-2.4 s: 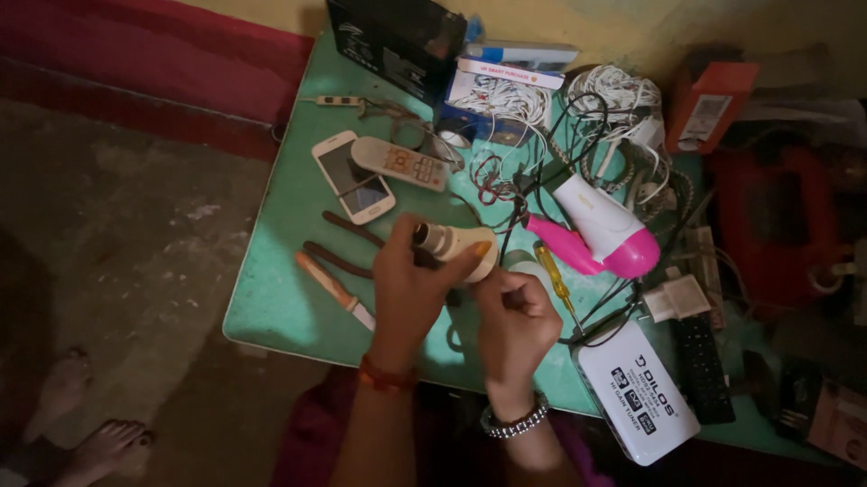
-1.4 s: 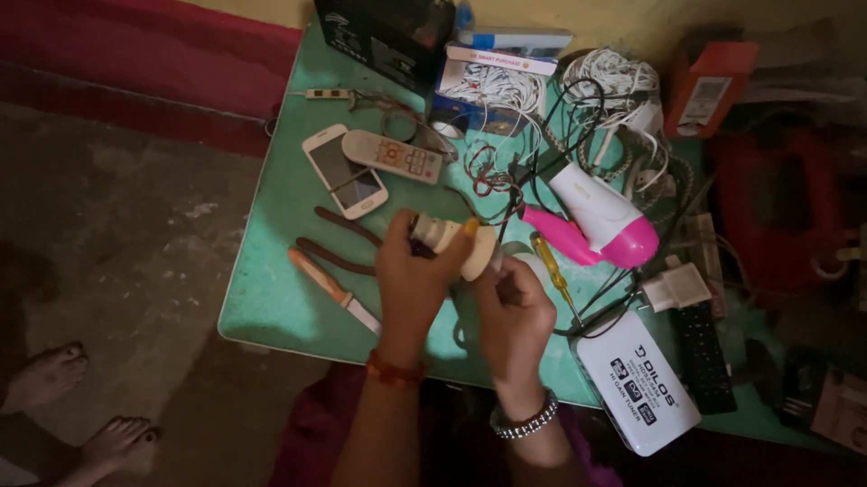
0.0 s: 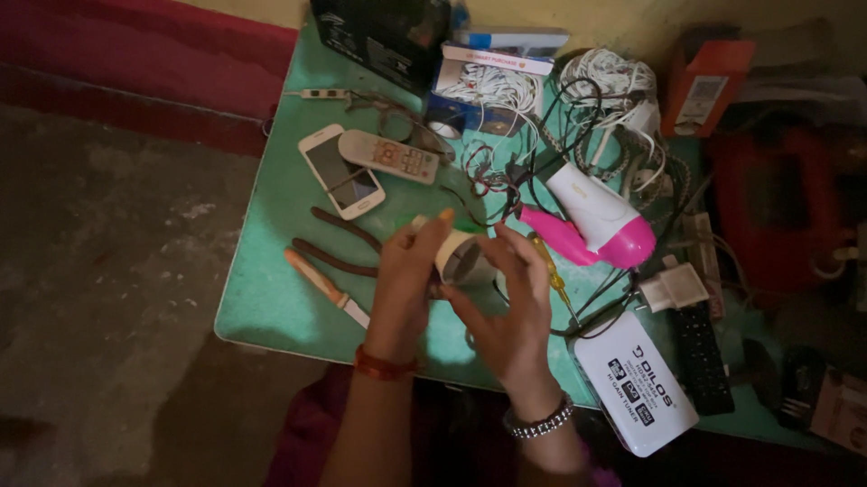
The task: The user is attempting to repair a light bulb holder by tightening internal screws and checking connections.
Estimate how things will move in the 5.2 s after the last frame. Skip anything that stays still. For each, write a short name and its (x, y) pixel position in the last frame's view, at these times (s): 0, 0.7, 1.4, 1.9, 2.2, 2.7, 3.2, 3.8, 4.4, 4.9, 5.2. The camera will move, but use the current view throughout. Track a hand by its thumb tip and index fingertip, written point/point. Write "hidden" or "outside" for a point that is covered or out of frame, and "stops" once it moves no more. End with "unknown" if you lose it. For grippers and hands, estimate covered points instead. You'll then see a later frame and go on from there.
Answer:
cream LED bulb housing: (451, 252) (452, 264) (461, 272) (460, 267) (462, 264) (466, 267) (463, 267) (471, 270) (467, 266) (471, 260) (474, 257)
left hand: (438, 220)/(448, 229) (455, 226)/(455, 243) (460, 235)/(456, 265) (458, 228)/(457, 256) (461, 221)/(466, 243) (468, 232)/(468, 244) (465, 230)/(470, 243) (475, 236)/(477, 247) (471, 228)/(473, 247) (471, 226)/(470, 239) (475, 223)/(469, 236)
right hand: (447, 289)/(484, 237) (475, 288)/(478, 276) (487, 285)/(476, 276) (488, 285)/(479, 269) (490, 283)/(482, 264) (488, 287)/(475, 273) (480, 282)/(468, 266) (495, 287)/(486, 269) (502, 280)/(496, 274) (504, 274)/(499, 268) (507, 275)/(517, 263)

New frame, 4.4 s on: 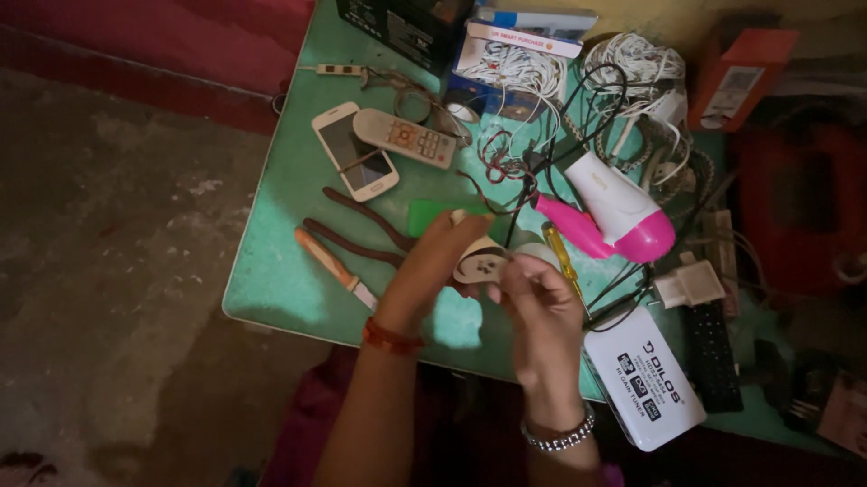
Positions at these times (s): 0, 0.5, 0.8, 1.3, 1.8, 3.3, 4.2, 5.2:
cream LED bulb housing: (478, 254) (482, 248) (486, 245) (491, 237) (483, 232) (489, 246) (486, 244) (495, 244)
left hand: (484, 215)/(485, 234) (484, 213)/(482, 226) (488, 210)/(481, 223) (493, 212)/(482, 215) (486, 205)/(478, 212) (472, 207)/(475, 204) (467, 200)/(480, 206) (509, 225)/(505, 219)
right hand: (515, 270)/(508, 264) (516, 264)/(511, 258) (519, 265)/(530, 253) (491, 274)/(524, 233) (485, 274)/(525, 231) (486, 265)/(510, 235) (498, 269)/(522, 236) (509, 270)/(529, 241)

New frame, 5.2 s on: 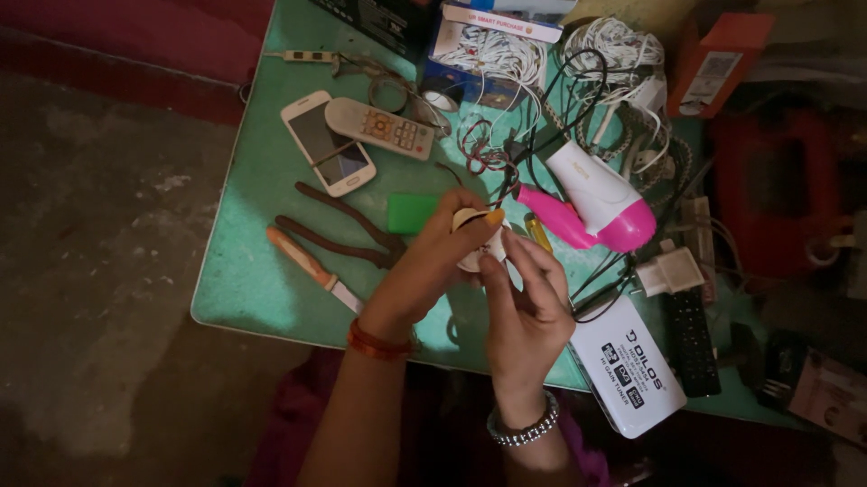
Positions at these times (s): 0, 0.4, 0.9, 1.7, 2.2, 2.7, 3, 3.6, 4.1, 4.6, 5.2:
cream LED bulb housing: (475, 238) (477, 238) (479, 240) (481, 239) (484, 240) (487, 242) (486, 241) (484, 249) (485, 249) (440, 231) (437, 227)
yellow-handled screwdriver: (545, 248) (545, 248) (545, 248) (545, 248) (545, 248) (545, 248) (545, 248) (545, 248) (545, 248) (563, 252) (580, 256)
left hand: (489, 219)/(485, 212) (486, 218)/(487, 217) (487, 218)/(485, 223) (497, 231)/(486, 219) (471, 197)/(494, 217) (481, 207)/(490, 220) (480, 204)/(487, 221) (498, 226)/(495, 227) (501, 233)/(496, 234) (449, 211)/(445, 210) (431, 194)/(443, 201)
right hand: (490, 265)/(510, 234) (488, 261)/(509, 232) (487, 262)/(509, 233) (495, 263)/(515, 235) (508, 262)/(524, 232) (507, 256)/(519, 235) (520, 254)/(519, 234) (521, 250)/(513, 234) (513, 250)/(511, 240) (613, 254)/(591, 258) (573, 277)/(588, 265)

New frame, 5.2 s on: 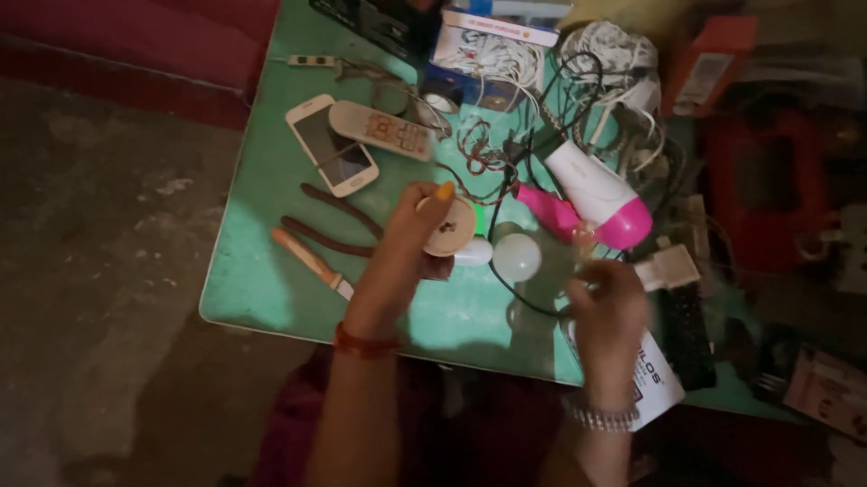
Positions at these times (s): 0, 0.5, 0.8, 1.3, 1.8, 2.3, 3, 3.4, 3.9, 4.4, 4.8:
cream LED bulb housing: (446, 225) (470, 224) (478, 228) (483, 230) (486, 231) (486, 228) (493, 228) (497, 227) stops
yellow-handled screwdriver: (584, 254) (588, 283) (579, 288) (573, 280) (574, 280) (573, 283) (573, 295) (569, 303) (569, 297) stops
left hand: (441, 192)/(452, 199) (470, 204)/(471, 198) (477, 203)/(477, 201) (485, 208)/(485, 205) (493, 215)/(487, 205) (497, 217)/(486, 204) (501, 213)/(492, 205) stops
right hand: (577, 276)/(591, 264) (588, 282)/(585, 260) (551, 273)/(545, 259) (558, 268)/(544, 257) (556, 268)/(545, 259) (550, 266)/(541, 257) (554, 276)/(548, 256) (552, 282)/(557, 259) (560, 286)/(557, 260) stops

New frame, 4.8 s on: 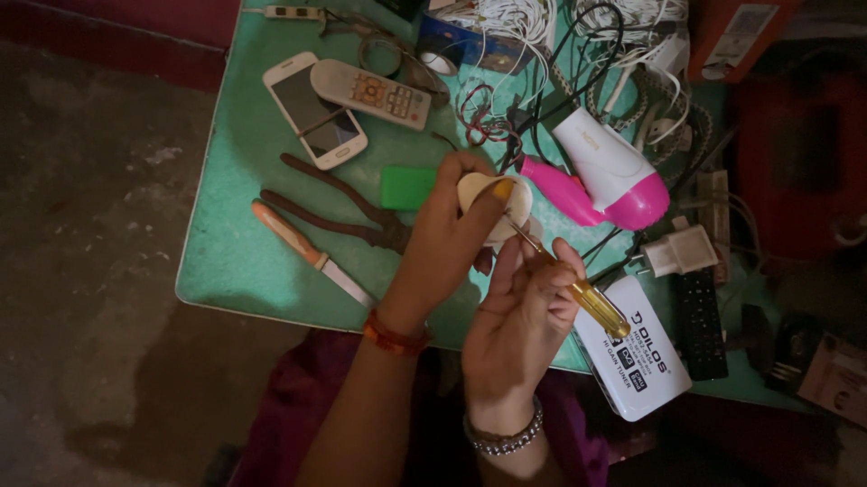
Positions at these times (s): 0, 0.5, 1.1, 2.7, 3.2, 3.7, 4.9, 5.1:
cream LED bulb housing: (494, 207) (492, 205) (493, 205) (469, 198) (440, 190) (397, 199) (359, 201) (400, 184)
yellow-handled screwdriver: (573, 283) (568, 281) (570, 281) (560, 240) (542, 252) stops
twisted red and black wire: (481, 115) (481, 115) (481, 115) (481, 115) (481, 115) (481, 115) (539, 269) (604, 271)
left hand: (500, 192)/(491, 179) (496, 190)/(491, 181) (496, 189)/(492, 177) (428, 158)/(474, 166) (393, 155)/(449, 167) (336, 159)/(421, 163) (291, 157)/(389, 174) (368, 163)/(398, 147)
right hand: (567, 273)/(557, 243) (565, 274)/(555, 246) (567, 273)/(555, 243) (568, 261)/(588, 252) unknown

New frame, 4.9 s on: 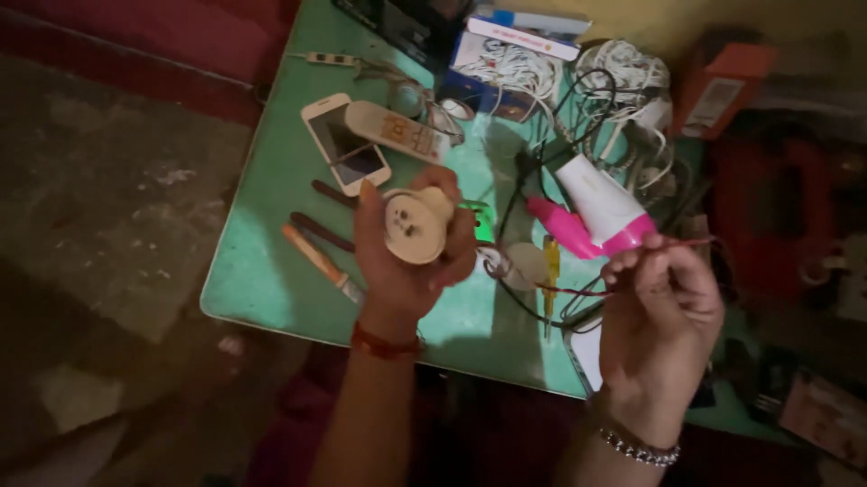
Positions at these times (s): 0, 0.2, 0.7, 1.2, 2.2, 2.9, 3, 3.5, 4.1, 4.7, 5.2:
cream LED bulb housing: (416, 223) (446, 211) (507, 226) (497, 217) (510, 228) (525, 217) (534, 222) (447, 191) (442, 198) (507, 230) (519, 236)
twisted red and black wire: (576, 289) (629, 295) (577, 290) (555, 284) (549, 286) (636, 265) (635, 265) (580, 243) (568, 237) (566, 295) (577, 316)
left hand: (360, 183)/(443, 202) (423, 191)/(445, 178) (531, 249)/(508, 203) (514, 235)/(488, 190) (542, 261)/(508, 202) (568, 236)/(521, 186) (576, 243)/(527, 191) (495, 194)/(428, 160) (486, 200)/(425, 168) (535, 254)/(504, 192) (539, 273)/(496, 168)
right hand: (656, 257)/(656, 247) (690, 276)/(693, 275) (677, 270)/(670, 262) (646, 269)/(640, 262) (619, 282)/(605, 276) (669, 257)/(649, 254) (686, 257)/(667, 255) (638, 294)/(640, 295) (620, 305)/(654, 240) (602, 281)/(589, 249) (611, 265)/(606, 251)

